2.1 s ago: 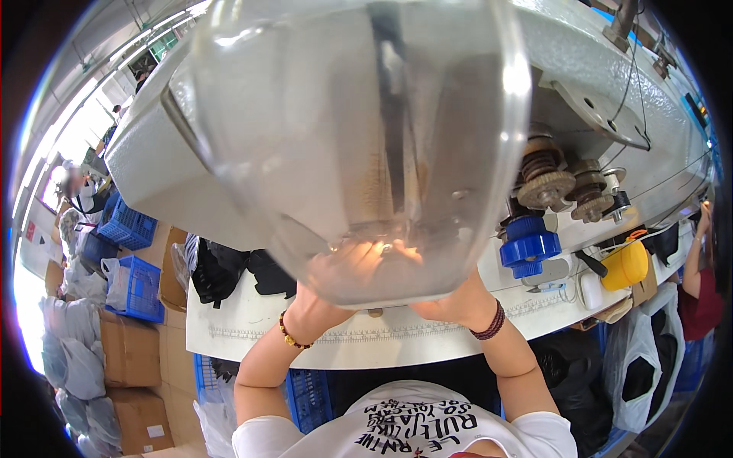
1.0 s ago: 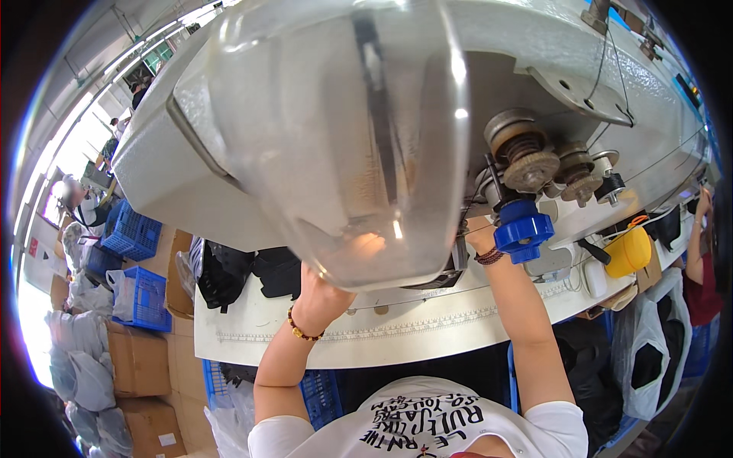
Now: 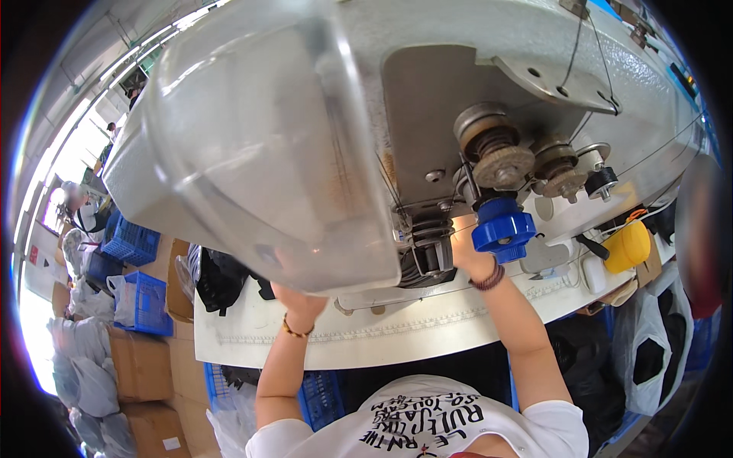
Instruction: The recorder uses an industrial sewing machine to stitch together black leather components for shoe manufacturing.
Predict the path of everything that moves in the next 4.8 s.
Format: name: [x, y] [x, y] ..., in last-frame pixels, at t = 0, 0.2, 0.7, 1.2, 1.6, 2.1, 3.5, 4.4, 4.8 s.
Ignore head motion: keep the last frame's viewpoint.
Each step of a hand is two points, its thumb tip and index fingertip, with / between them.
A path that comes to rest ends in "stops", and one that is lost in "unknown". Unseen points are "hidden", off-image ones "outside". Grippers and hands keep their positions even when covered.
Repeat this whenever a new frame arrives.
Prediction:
black leather shoe piece: hidden hidden [380, 318] [387, 319] [380, 318] [389, 315] [356, 294] hidden hidden
left hand: [329, 260]/[314, 249] [325, 239]/[314, 220] [381, 289]/[368, 277] [383, 279]/[380, 271] [367, 290]/[380, 265] [367, 285]/[381, 262] [342, 268]/[359, 247] [381, 275]/[388, 255] [382, 288]/[370, 289]
right hand: [419, 247]/[416, 213] [409, 272]/[401, 249] [427, 274]/[415, 257] [424, 261]/[409, 248] [417, 263]/[402, 254] [407, 268]/[400, 249] [413, 265]/[409, 265] [393, 300]/[380, 288] [421, 260]/[409, 248]

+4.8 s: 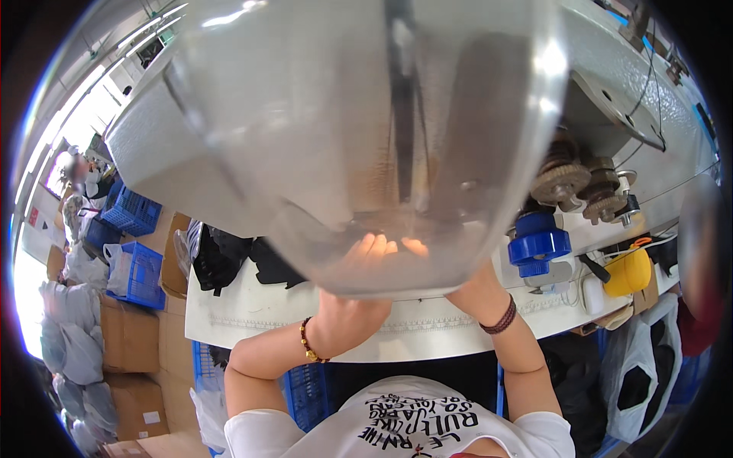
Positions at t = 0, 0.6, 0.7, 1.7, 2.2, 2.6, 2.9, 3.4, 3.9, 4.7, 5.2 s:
left hand: [384, 286]/[373, 285] [374, 273]/[372, 263] [373, 268]/[372, 263] [334, 259]/[348, 246] [350, 256]/[362, 240] [363, 271]/[369, 251] [362, 282]/[363, 275] [342, 269]/[350, 237] [384, 289]/[373, 258] [366, 284]/[371, 280] [393, 288]/[398, 286]
right hand: [427, 261]/[417, 248] [423, 268]/[409, 252] [422, 271]/[404, 243] [413, 265]/[411, 256] [401, 278]/[398, 249] [420, 264]/[417, 237] [428, 256]/[423, 235] [404, 286]/[406, 264] [431, 251]/[426, 240] [428, 257]/[424, 229] [434, 246]/[428, 225]

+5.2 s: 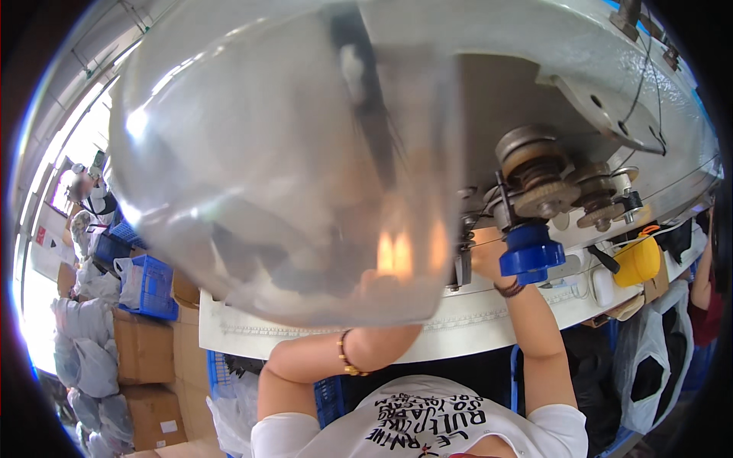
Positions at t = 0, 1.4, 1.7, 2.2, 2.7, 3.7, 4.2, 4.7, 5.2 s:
black leather shoe piece: hidden hidden hidden [427, 304] [412, 305] [414, 300] [417, 309] [421, 307] [428, 307]
left hand: [401, 292]/[406, 290] [389, 289]/[401, 270] [387, 284]/[397, 268] [378, 283]/[385, 272] [377, 285]/[392, 260] [370, 294]/[379, 288] [369, 303]/[379, 296] [366, 288]/[379, 277] [360, 268]/[377, 255]
right hand: [440, 248]/[433, 227] [421, 301]/[417, 292] [449, 263]/[443, 247] [435, 279]/[439, 268] [425, 282]/[427, 275] [436, 299]/[430, 292] [440, 294]/[435, 285] [440, 278]/[438, 263] [436, 262]/[436, 246]

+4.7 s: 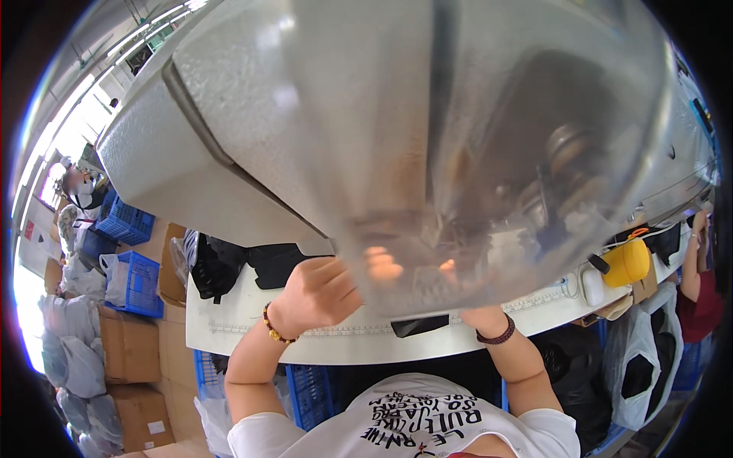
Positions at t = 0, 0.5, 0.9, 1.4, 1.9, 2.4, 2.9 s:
black leather shoe piece: [418, 305] [424, 304] [426, 296] [429, 286] hidden hidden hidden
left hand: [362, 285]/[376, 274] [356, 265]/[374, 251] [355, 249]/[365, 238] [360, 256]/[375, 243] [369, 271]/[366, 270] [373, 270]/[371, 251] [345, 206]/[341, 191]
right hand: [437, 275]/[435, 260] [432, 260]/[432, 243] [437, 247]/[439, 234] [429, 253]/[435, 235] [429, 259]/[422, 249] [431, 248]/[422, 225] [432, 252]/[429, 224]

